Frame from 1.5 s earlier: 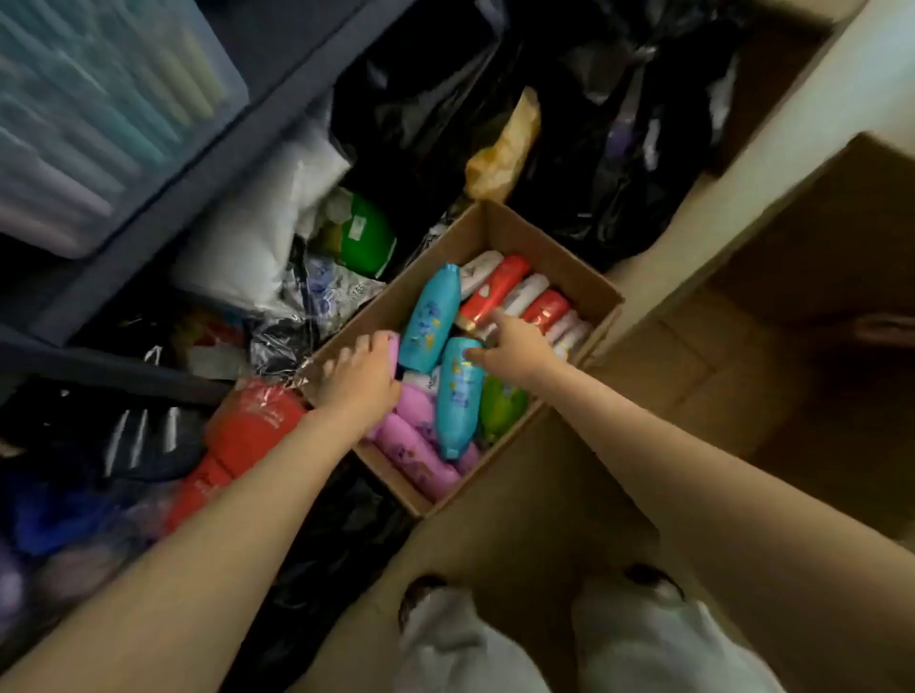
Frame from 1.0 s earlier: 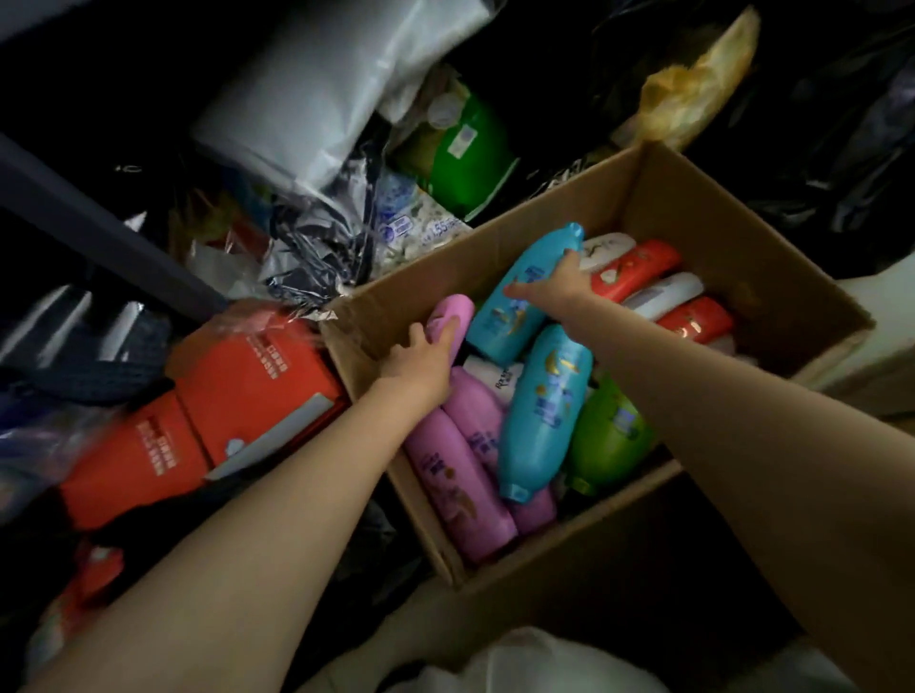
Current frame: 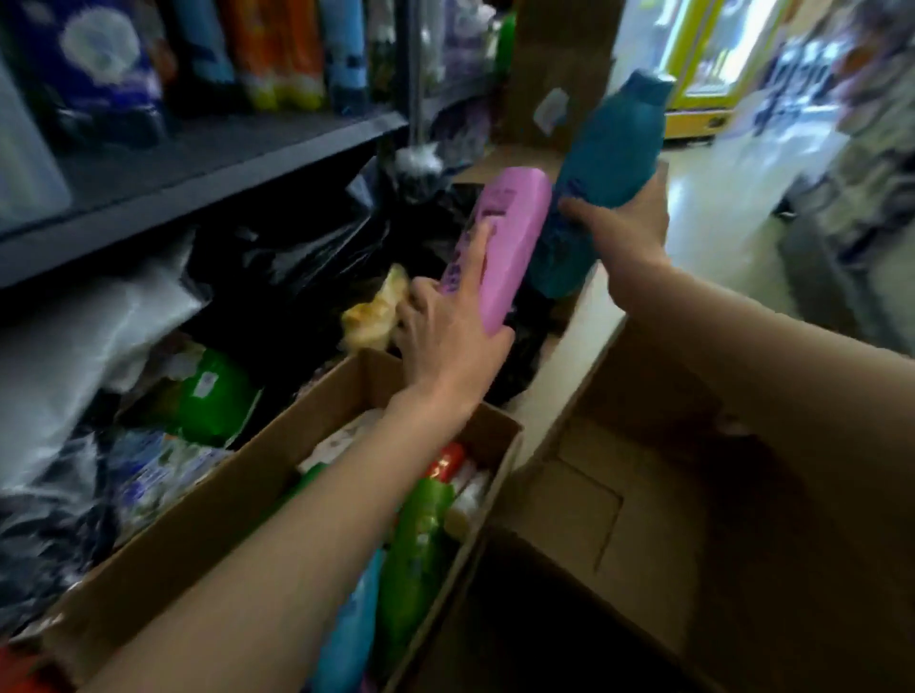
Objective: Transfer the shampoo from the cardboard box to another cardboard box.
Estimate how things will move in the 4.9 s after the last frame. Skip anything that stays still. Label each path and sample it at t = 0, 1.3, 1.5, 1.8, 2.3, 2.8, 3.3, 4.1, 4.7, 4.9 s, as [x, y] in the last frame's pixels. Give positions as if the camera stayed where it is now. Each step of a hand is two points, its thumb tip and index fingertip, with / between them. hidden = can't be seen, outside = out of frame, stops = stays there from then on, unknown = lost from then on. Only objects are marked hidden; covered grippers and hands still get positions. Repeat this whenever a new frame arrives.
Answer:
pink shampoo bottle: [496, 250] [615, 562] stops
blue shampoo bottle: [600, 183] [688, 541] stops
pink shampoo bottle: [290, 644] [290, 644] [290, 644] [290, 644] [290, 644] [289, 664] [296, 683] [840, 463] [643, 539] [582, 524]
blue shampoo bottle: [350, 629] [350, 629] [350, 629] [350, 629] [350, 629] [343, 598] [314, 515] [755, 357] [649, 532] [659, 578]
left hand: [506, 326]/[474, 214] [645, 451]/[656, 411] [672, 354]/[685, 310] [347, 430]/[324, 387] outside/[305, 584] [283, 648]/[272, 585] [305, 578]/[309, 537] [730, 364]/[741, 336] [632, 489]/[633, 479] [633, 488]/[638, 468]
right hand: [551, 203]/[605, 174] [647, 441]/[653, 405] [641, 320]/[659, 283] [353, 378]/[354, 341] [334, 586]/[295, 582] [358, 622]/[288, 623] [297, 553]/[303, 469] [702, 323]/[767, 275] [622, 485]/[647, 452] [645, 483]/[658, 458]

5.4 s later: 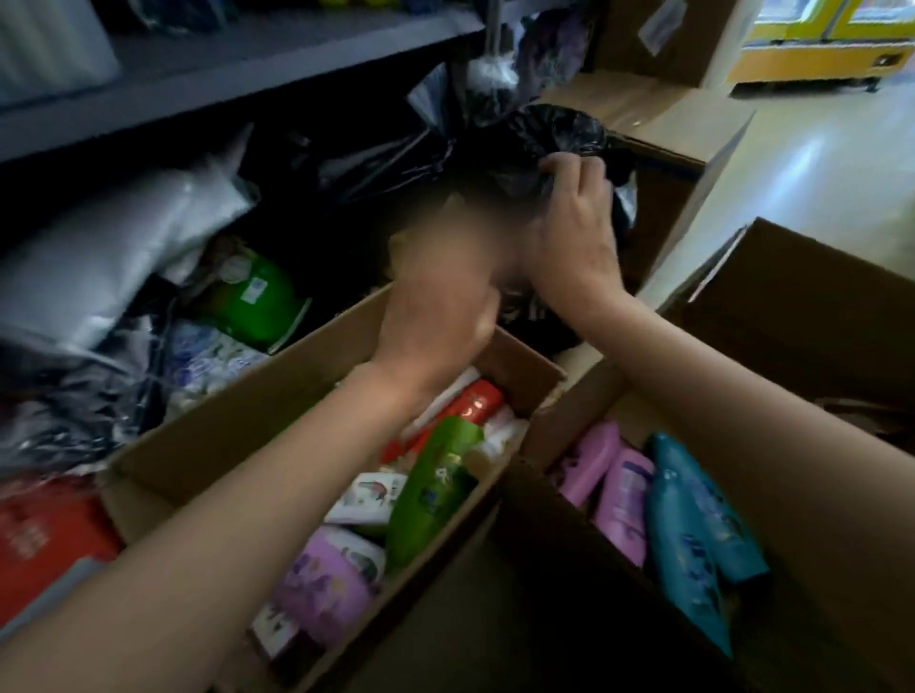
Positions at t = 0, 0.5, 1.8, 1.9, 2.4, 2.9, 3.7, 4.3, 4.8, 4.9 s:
pink shampoo bottle: [322, 586] [300, 588] [682, 117] [853, 223] [637, 524] [592, 479] stops
white Rejoice bottle: [367, 499] [367, 499] [818, 90] [890, 229] [701, 542] [678, 552] stops
dark green shampoo bottle: [324, 430] [324, 430] [324, 430] [324, 430] [324, 430] [324, 430] [324, 430] [336, 436] [311, 359] [333, 269]
red shampoo bottle: [410, 383] [410, 383] [410, 383] [410, 383] [410, 383] [410, 383] [410, 383] [388, 382] [370, 334] [411, 252]
left hand: [486, 287]/[498, 259] [274, 559]/[293, 504] [726, 79]/outside [878, 160]/[864, 53] [662, 495]/[668, 464] [585, 222]/[601, 202] [315, 471]/[294, 427] [338, 473]/[322, 449] [325, 365]/[291, 368] [348, 274]/[306, 282]
right hand: [536, 220]/[543, 164] [370, 518]/[323, 477] [749, 114]/outside [814, 211]/outside [687, 478]/[720, 440] [695, 234]/[720, 184] [363, 456]/[341, 429] [356, 445]/[341, 424] [365, 298]/[403, 249] [410, 202]/[461, 153]

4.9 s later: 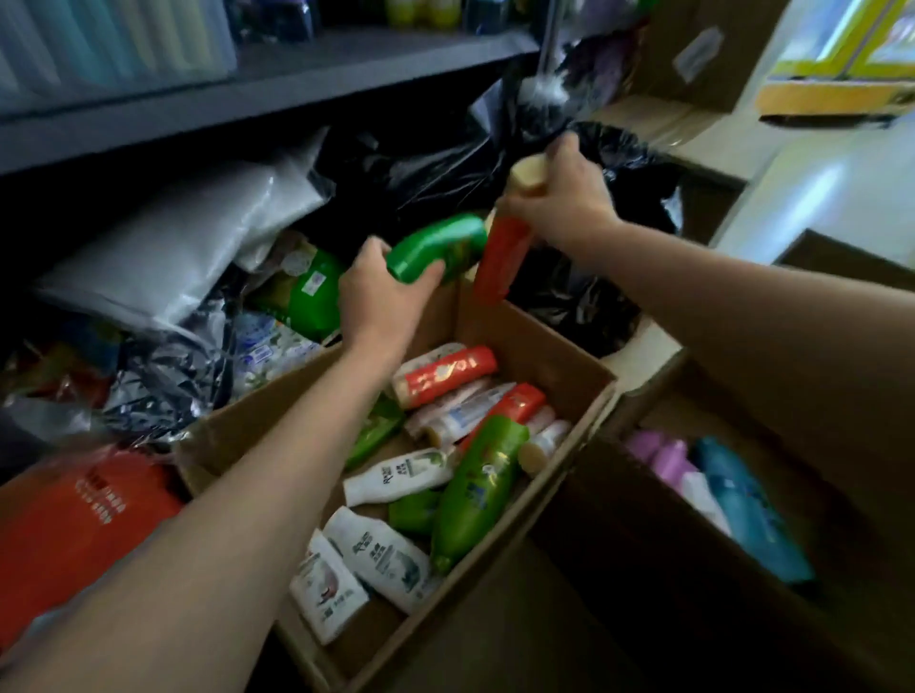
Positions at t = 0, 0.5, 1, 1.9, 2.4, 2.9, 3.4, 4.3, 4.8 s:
dark green shampoo bottle: [436, 249] [859, 406] [752, 566] stops
red shampoo bottle: [509, 236] [838, 412] [848, 524] stops
white Rejoice bottle: [399, 476] [399, 476] [399, 476] [399, 476] [391, 466] [419, 314] [887, 305] [804, 430] [718, 462]
large green shampoo bottle: [478, 490] [478, 490] [478, 490] [478, 490] [469, 456] [482, 340] [903, 239] [911, 298] [843, 465]
left hand: [440, 257]/[401, 263] [829, 392]/[799, 347] [761, 399]/[767, 389] [355, 505]/[354, 470] [382, 464]/[358, 466] [438, 268]/[417, 252] outside/[891, 210] [894, 394]/[889, 368] [786, 439]/[802, 423]
right hand: [498, 195]/[544, 153] [830, 322]/[866, 298] [758, 366]/[752, 340] [450, 506]/[433, 495] [423, 515]/[382, 466] [444, 304]/[485, 270] [846, 199]/outside [869, 271]/outside [775, 413]/[779, 346]

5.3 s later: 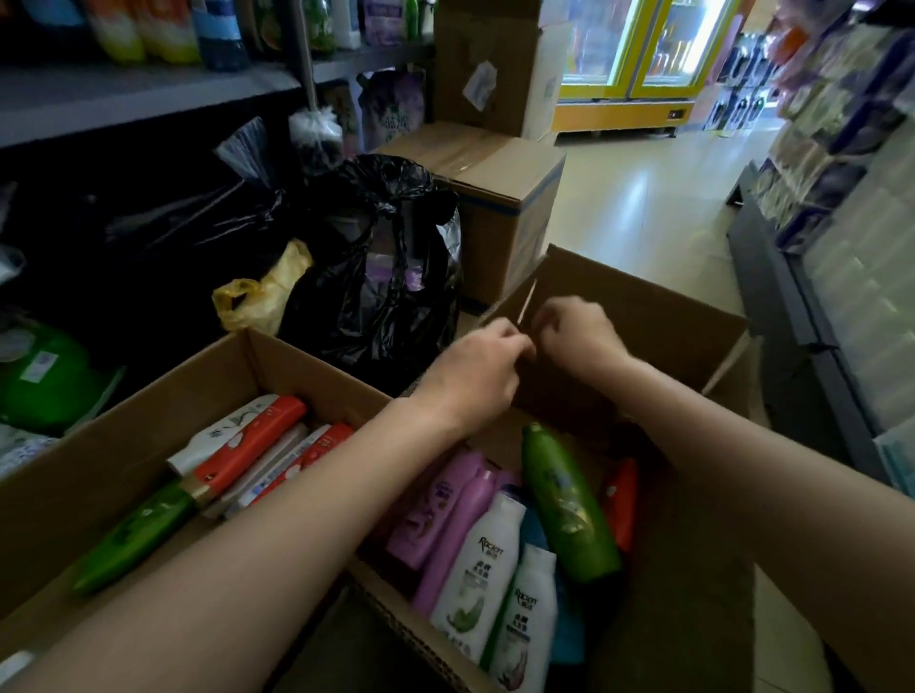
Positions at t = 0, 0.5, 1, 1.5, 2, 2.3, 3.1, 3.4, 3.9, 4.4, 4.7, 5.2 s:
white Rejoice bottle: outside outside outside outside [123, 436] [335, 228] [409, 512] stops
white Rejoice bottle: [148, 690] [148, 690] [148, 690] [183, 596] [154, 363] [471, 190] [490, 449] stops
small green shampoo bottle: [136, 537] [136, 537] [136, 537] [136, 537] [136, 537] [136, 537] [136, 537] [136, 537] [136, 537] [146, 523] [113, 455] [147, 116]
red shampoo bottle: [246, 447] [246, 447] [246, 447] [246, 447] [246, 447] [246, 447] [246, 447] [246, 447] [246, 447] [258, 436] [313, 354] [476, 114]
left hand: [512, 364]/[533, 348] [136, 503]/[141, 457] outside/[80, 628] [98, 644]/[96, 625] [88, 411]/[50, 378] [336, 155]/[306, 107] [488, 343]/[506, 320] [205, 307]/[212, 287] [102, 578]/[93, 528] [166, 527]/[146, 544] [164, 450]/[177, 453] [315, 182]/[290, 189]
right hand: [547, 326]/[533, 325] [173, 489]/[150, 442] outside/[80, 627] [147, 638]/[126, 587] [101, 342]/[126, 258] [436, 90]/[498, 19] [517, 332]/[522, 320] [259, 257]/[256, 221] [186, 523]/[154, 496] [206, 508]/[180, 494] [200, 427]/[210, 398] outside/[480, 40]

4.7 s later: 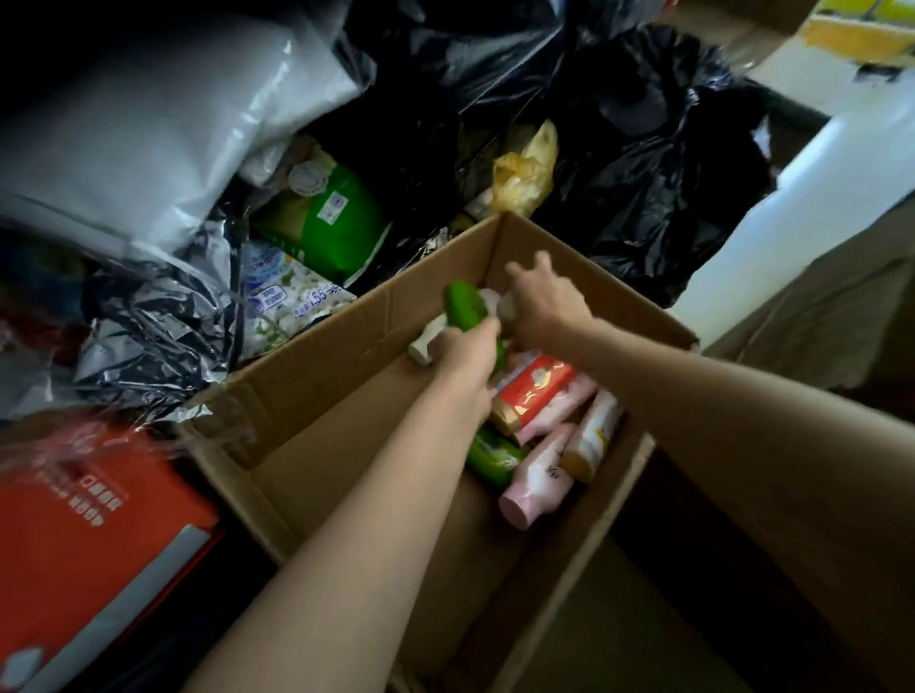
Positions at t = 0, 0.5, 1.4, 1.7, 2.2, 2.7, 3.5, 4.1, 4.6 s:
small green shampoo bottle: [470, 317] outside outside outside stops
red shampoo bottle: [624, 255] outside [781, 424] stops
small green shampoo bottle: [495, 456] [495, 456] [495, 456] [495, 456] [495, 456] [493, 453] outside [880, 569] [845, 573]
red shampoo bottle: [530, 391] [530, 391] [530, 391] [530, 391] [530, 391] [566, 367] outside outside outside
left hand: [493, 323]/[485, 330] outside outside [631, 243]/[615, 203] [459, 437]/[442, 403] [488, 430]/[476, 409] outside outside outside/[907, 338]
right hand: [511, 307]/[511, 279] outside outside [786, 182]/[778, 126] [512, 408]/[483, 378] [512, 417]/[480, 396] outside outside outside

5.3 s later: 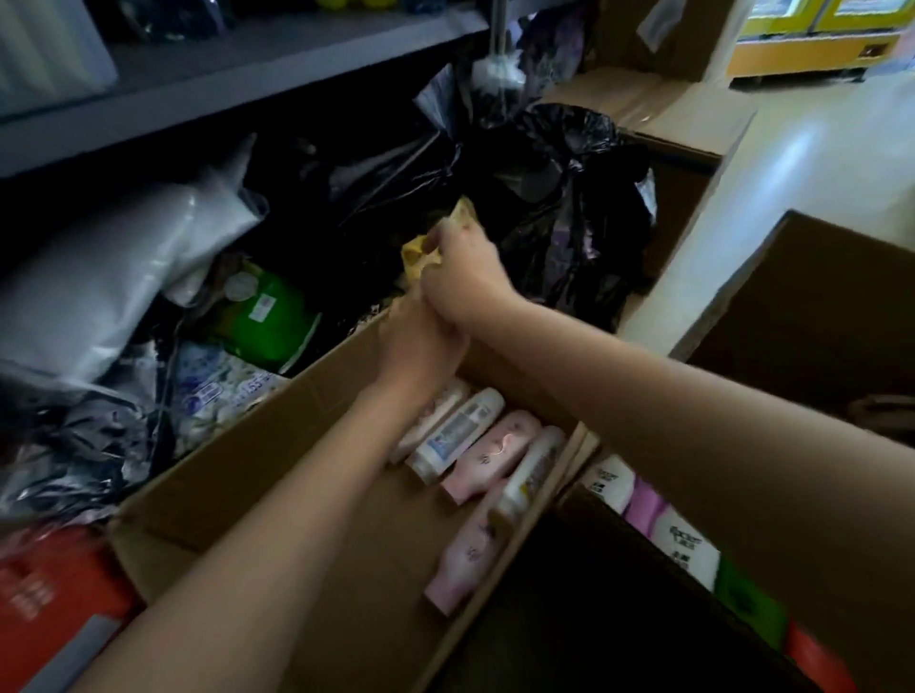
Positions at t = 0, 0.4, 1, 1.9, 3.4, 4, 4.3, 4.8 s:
beige shampoo bottle: [430, 419] [430, 419] [426, 400] outside hidden hidden [766, 608] [766, 608]
white bottle with blue label: [456, 433] [456, 433] [472, 411] outside hidden hidden [724, 420] hidden
white bottle with gold swirl: [404, 389] [404, 389] [404, 389] [404, 389] [408, 387] [409, 353] [549, 224] [772, 502]
pale pink shampoo bottle: [492, 454] [492, 454] [492, 454] hidden [497, 441] [458, 362] [619, 148] [848, 436]
left hand: [451, 318]/[440, 292] [384, 465]/[394, 427] [405, 427]/[392, 421] outside [384, 417]/[373, 411] [399, 320]/[386, 307] [562, 124]/[540, 106] [884, 421]/[843, 412]
right hand: [433, 266]/[427, 241] [414, 466]/[394, 431] [407, 421]/[398, 402] outside [440, 477]/[430, 471] [459, 315]/[487, 306] [644, 65]/[694, 54] [828, 337]/[854, 322]

